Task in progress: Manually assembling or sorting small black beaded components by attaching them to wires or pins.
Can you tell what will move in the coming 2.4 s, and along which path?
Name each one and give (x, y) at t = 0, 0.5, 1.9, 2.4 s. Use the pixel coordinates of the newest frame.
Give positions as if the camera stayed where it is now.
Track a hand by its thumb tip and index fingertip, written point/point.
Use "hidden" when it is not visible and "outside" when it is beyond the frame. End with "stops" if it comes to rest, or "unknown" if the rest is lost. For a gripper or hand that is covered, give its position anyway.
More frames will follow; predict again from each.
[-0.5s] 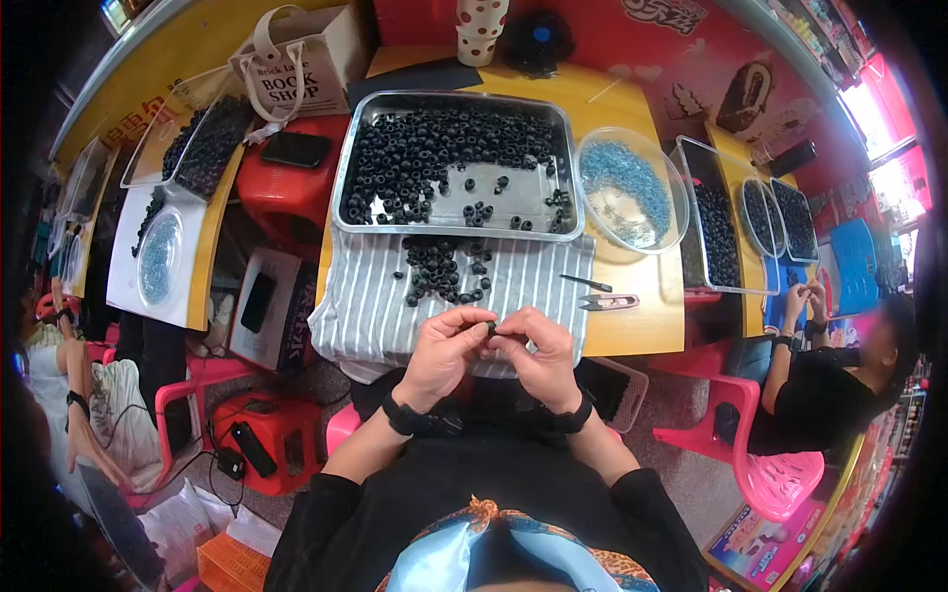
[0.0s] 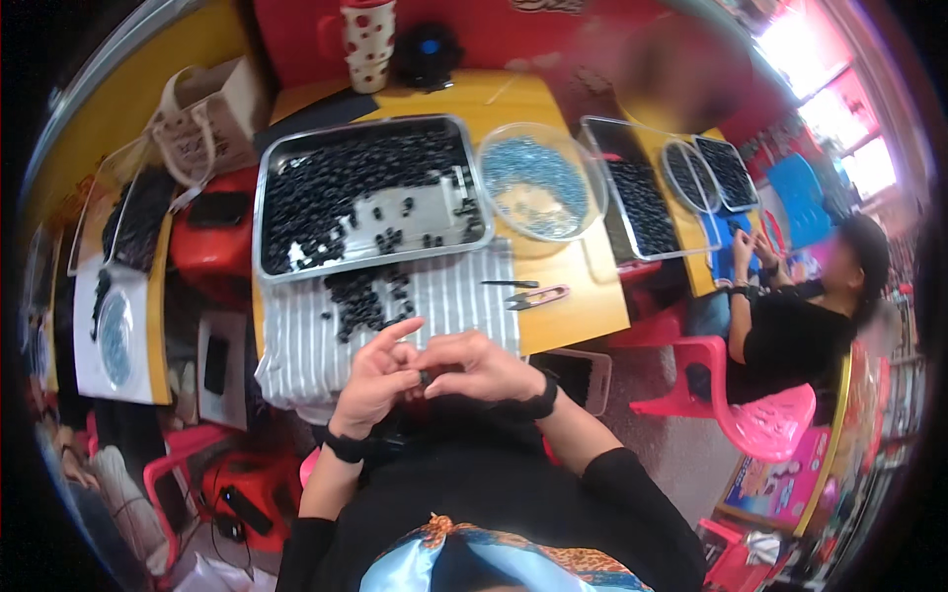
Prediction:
small black bead component: (425, 379) hidden (403, 352) (390, 351)
left hand: (419, 374)/(420, 321) (436, 373)/(444, 346) (392, 350)/(406, 341) (378, 344)/(394, 338)
right hand: (430, 393)/(419, 373) (530, 306)/(531, 295) (424, 323)/(424, 310) (416, 303)/(421, 298)

